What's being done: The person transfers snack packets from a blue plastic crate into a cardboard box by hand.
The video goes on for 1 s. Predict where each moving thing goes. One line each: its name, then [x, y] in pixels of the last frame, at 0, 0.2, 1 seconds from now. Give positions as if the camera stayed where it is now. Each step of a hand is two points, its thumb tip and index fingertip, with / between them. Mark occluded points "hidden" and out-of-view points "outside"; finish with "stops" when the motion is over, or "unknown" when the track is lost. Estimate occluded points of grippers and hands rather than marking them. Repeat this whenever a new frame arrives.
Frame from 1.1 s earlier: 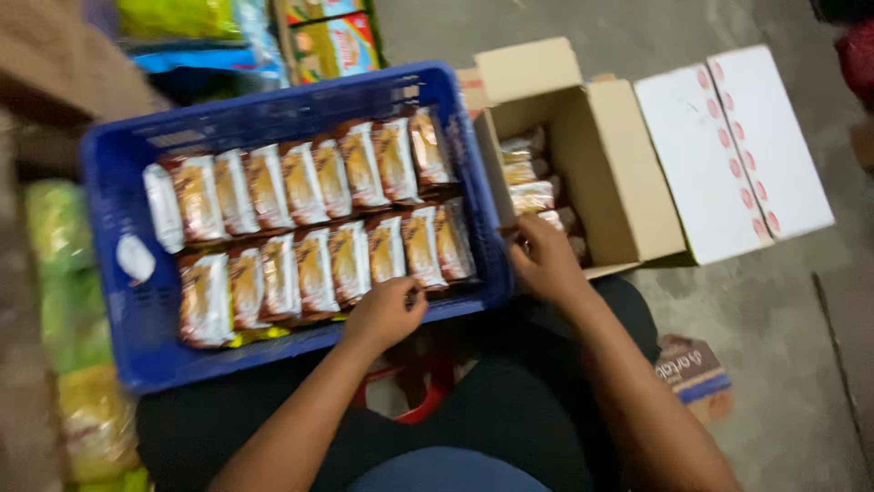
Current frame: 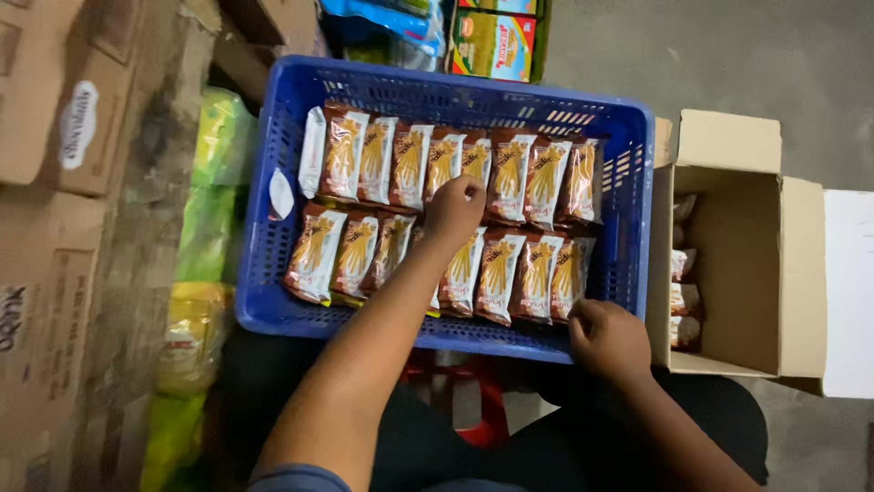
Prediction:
left hand: [485, 191]/[486, 193] [505, 195]/[492, 197] [512, 215]/[504, 210]

